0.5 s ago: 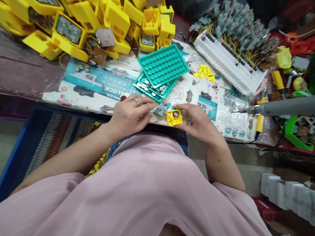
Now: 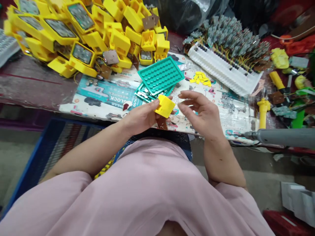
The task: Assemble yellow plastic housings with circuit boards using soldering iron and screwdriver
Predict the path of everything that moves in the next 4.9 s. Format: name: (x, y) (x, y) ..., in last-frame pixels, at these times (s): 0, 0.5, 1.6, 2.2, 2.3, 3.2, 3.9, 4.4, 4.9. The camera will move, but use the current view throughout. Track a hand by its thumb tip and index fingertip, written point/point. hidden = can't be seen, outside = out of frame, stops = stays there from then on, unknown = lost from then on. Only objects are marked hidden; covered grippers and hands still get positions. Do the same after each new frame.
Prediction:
yellow plastic housing: (165, 106) (164, 108) (165, 105) (165, 107) (165, 108) (103, 88) (157, 106) (163, 106) (163, 102)
small wired circuit board: (161, 122) (162, 123) (165, 122) (166, 124) (166, 124) (105, 107) (155, 121) (158, 119) (160, 116)
left hand: (163, 98)/(175, 102) (164, 105)/(171, 98) (165, 103)/(169, 93) (166, 102)/(169, 96) (167, 103)/(170, 97) (88, 81)/(102, 72) (154, 101)/(163, 98) (160, 106)/(166, 95) unknown
right hand: (178, 106)/(178, 94) (166, 116)/(164, 103) (167, 115)/(164, 113) (168, 115)/(169, 100) (169, 114)/(166, 101) (171, 114)/(168, 107) (159, 115)/(158, 102) (164, 117)/(167, 98) (166, 113)/(168, 97)

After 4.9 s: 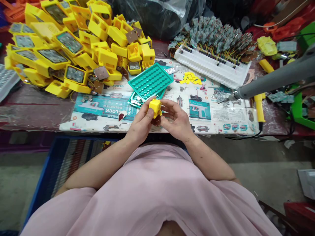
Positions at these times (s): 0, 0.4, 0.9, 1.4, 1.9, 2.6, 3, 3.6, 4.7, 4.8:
yellow plastic housing: (156, 108) (153, 105) (88, 94) (108, 102) (72, 98) (98, 105) (113, 105) (112, 105) (124, 104) (128, 105)
small wired circuit board: (155, 121) (157, 119) (136, 116) (113, 114) (88, 111) (105, 119) (118, 119) (117, 118) (130, 118) (135, 117)
empty green plastic tray: (151, 81) (151, 81) (151, 81) (151, 81) (151, 81) (151, 81) (151, 81) (154, 75) (142, 34) (142, 34)
small yellow battery cover: hidden hidden (162, 114) (162, 114) hidden hidden (174, 101) stops
right hand: (160, 118)/(159, 102) (168, 109)/(167, 102) (163, 117)/(163, 114) (165, 117)/(164, 115) (122, 118)/(118, 113) (145, 121)/(143, 121) (173, 107)/(170, 106) (172, 79)/(170, 82) (165, 86)/(163, 87) (164, 86)/(162, 86)

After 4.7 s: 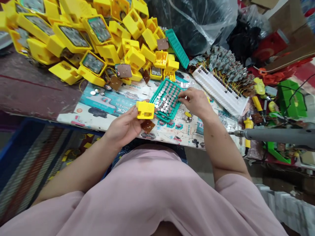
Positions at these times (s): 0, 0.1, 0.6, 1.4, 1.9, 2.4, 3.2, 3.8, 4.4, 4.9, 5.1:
yellow plastic housing: (145, 110) (149, 111) (158, 124) (157, 124) (155, 122) (159, 124) (154, 125) (160, 124) stops
silver button battery: (179, 98) (182, 97) (167, 124) hidden hidden hidden hidden hidden hidden hidden hidden
silver button battery: hidden hidden hidden hidden (170, 112) (164, 124) hidden hidden hidden hidden hidden
silver button battery: hidden hidden hidden hidden hidden hidden (169, 113) (169, 124) (166, 123) hidden hidden
left hand: (141, 105)/(149, 101) (144, 107)/(151, 100) (158, 135)/(158, 111) (158, 130)/(156, 112) (155, 125)/(153, 110) (162, 129)/(159, 115) (155, 128)/(153, 115) (165, 127)/(159, 115) stops
right hand: (181, 99)/(178, 98) (181, 99)/(179, 99) (168, 126)/(167, 127) (175, 120)/(171, 119) (171, 112)/(170, 111) (168, 125)/(165, 126) (170, 115)/(168, 115) (171, 125)/(169, 125) (170, 126)/(167, 124) stops

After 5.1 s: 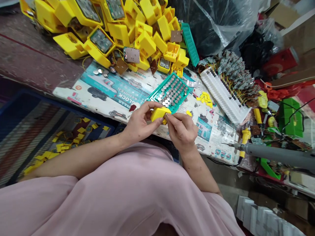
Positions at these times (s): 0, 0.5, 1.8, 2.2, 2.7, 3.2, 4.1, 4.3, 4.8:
left hand: (164, 119)/(162, 108) (163, 120)/(162, 109) (167, 121)/(167, 100) (160, 113)/(158, 104) (159, 118)/(157, 104) stops
right hand: (168, 119)/(166, 117) (169, 119)/(164, 116) (170, 117)/(170, 105) (164, 126)/(162, 119) (170, 133)/(169, 115) (174, 129)/(176, 120) (172, 129)/(177, 117) (171, 129)/(173, 122) (171, 129)/(168, 123)

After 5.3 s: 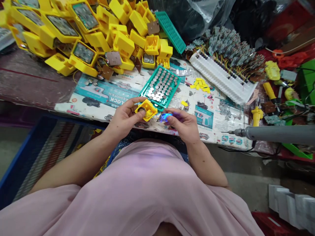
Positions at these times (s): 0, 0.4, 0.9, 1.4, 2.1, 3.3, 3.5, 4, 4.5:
yellow plastic housing: (147, 110) (147, 111) (147, 112) (148, 113) (180, 121) (192, 126) (189, 126) (188, 125) (186, 123)
small wired circuit board: (165, 118) (166, 118) (167, 119) (167, 119) (184, 134) hidden hidden hidden hidden
small round speaker: hidden hidden (142, 111) (144, 112) (180, 117) (196, 124) (193, 123) stops
left hand: (149, 111)/(147, 100) (150, 112)/(148, 101) (149, 112)/(148, 101) (153, 112)/(147, 100) (178, 121)/(180, 115) (183, 120)/(181, 118) (180, 122)/(178, 118) (183, 125)/(182, 116) (180, 127)/(185, 113)
right hand: (165, 118)/(163, 111) (167, 116)/(167, 111) (168, 115)/(170, 112) (170, 119)/(170, 114) (188, 135)/(190, 131) (197, 127)/(193, 125) (191, 122)/(185, 122) (191, 118)/(186, 120) (190, 122)/(186, 116)

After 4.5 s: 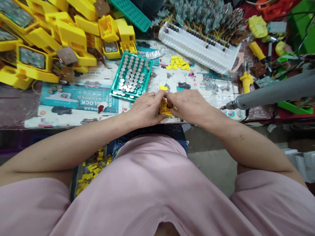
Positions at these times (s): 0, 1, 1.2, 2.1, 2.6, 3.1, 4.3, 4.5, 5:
yellow plastic housing: (166, 108) (165, 108) (168, 110) (189, 111) (189, 111) (189, 111) (189, 111) (189, 111) hidden
yellow soldering iron: (247, 83) (247, 83) (247, 83) (247, 83) (277, 116) (272, 129) outside outside outside
small round speaker: (169, 104) (170, 105) (170, 106) (176, 96) (177, 96) stops
left hand: (164, 114)/(166, 98) (169, 111)/(170, 99) (169, 106)/(166, 106) (175, 95)/(168, 97) (196, 102)/(185, 101) (288, 136)/(259, 131) (231, 153)/(224, 151) (230, 150)/(223, 149) (250, 127)/(255, 129)
right hand: (173, 106)/(168, 101) (174, 106)/(174, 106) (176, 108)/(172, 109) (244, 94)/(245, 94) (258, 131)/(254, 127) (243, 150)/(258, 146) outside outside outside

